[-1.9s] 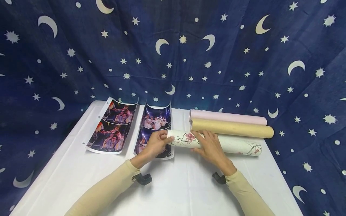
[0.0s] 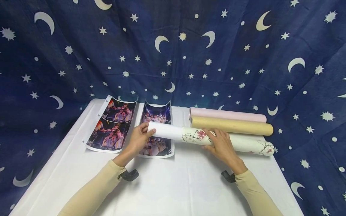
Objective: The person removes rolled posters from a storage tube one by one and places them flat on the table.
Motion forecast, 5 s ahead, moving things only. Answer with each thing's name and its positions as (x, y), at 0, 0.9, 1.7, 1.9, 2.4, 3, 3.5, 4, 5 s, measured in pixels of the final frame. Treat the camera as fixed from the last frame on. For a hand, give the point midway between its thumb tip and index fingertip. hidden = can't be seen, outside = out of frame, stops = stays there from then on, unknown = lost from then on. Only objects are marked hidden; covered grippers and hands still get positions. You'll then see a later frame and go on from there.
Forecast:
white floral poster tube: (228, 142) (233, 142) (238, 142) (239, 143) (242, 143) (240, 142) (238, 138) (238, 136) (240, 138)
World Champions poster: (166, 131) (162, 130) (161, 127) (160, 127) (153, 123) (148, 119) (147, 120) (149, 121) (188, 121)
left hand: (156, 129) (142, 124) (133, 120) (130, 119) (118, 117) (111, 114) (110, 115) (113, 116) (148, 114)
right hand: (204, 139) (210, 139) (214, 138) (215, 138) (219, 137) (216, 138) (215, 136) (216, 133) (200, 134)

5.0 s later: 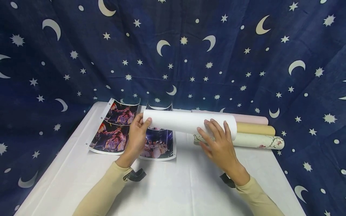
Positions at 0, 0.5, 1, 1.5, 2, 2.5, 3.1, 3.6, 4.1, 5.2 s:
World Champions poster: (189, 122) (196, 128) (190, 121) (187, 123) (184, 127) (181, 129) (185, 129) (182, 130) (182, 132) (183, 125)
left hand: (150, 116) (159, 119) (156, 116) (174, 127) (177, 131) (172, 130) (166, 127) (157, 123) (160, 127) (160, 127)
right hand: (201, 135) (205, 134) (210, 132) (199, 134) (195, 136) (196, 136) (201, 134) (208, 134) (205, 139) (214, 130)

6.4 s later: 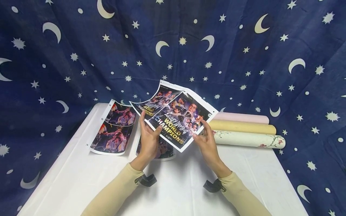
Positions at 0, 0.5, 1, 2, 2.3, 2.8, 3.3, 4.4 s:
World Champions poster: (170, 108) (178, 112) (185, 123) (196, 143) (206, 146) (220, 155) (231, 164) (234, 169)
left hand: (153, 118) (144, 116) (141, 117) (161, 133) (169, 135) (186, 144) (198, 159) (202, 167)
right hand: (199, 128) (210, 127) (224, 132) (235, 145) (240, 148) (251, 154) (262, 161) (263, 167)

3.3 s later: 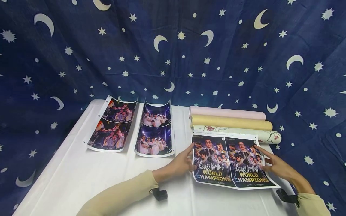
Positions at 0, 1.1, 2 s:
left hand: (196, 156) (201, 163) (200, 159)

